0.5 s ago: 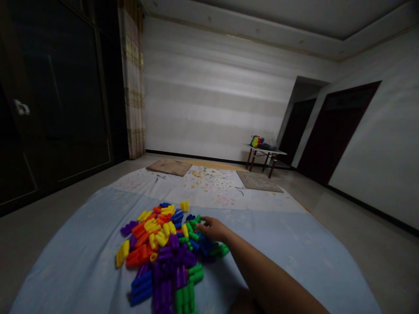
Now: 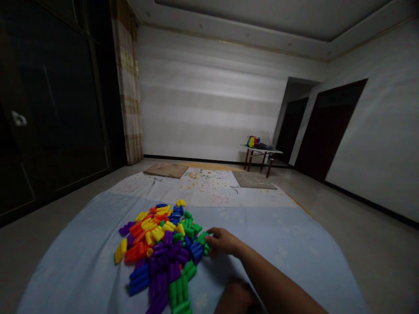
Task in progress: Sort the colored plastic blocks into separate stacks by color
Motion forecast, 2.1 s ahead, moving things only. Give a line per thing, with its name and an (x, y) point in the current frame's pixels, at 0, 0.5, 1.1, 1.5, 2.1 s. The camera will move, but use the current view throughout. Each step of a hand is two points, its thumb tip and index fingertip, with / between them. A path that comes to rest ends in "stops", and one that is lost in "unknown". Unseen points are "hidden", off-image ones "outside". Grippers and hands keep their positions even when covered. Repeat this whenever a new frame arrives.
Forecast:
left hand: (268, 313)/outside (237, 284)/(242, 277) (199, 255)/(200, 255) (223, 257)/(225, 249) (234, 276)/(238, 268)
right hand: (207, 237)/(206, 237) (239, 248)/(234, 245) (240, 254)/(234, 251) (239, 253)/(234, 251) (241, 249)/(236, 250)

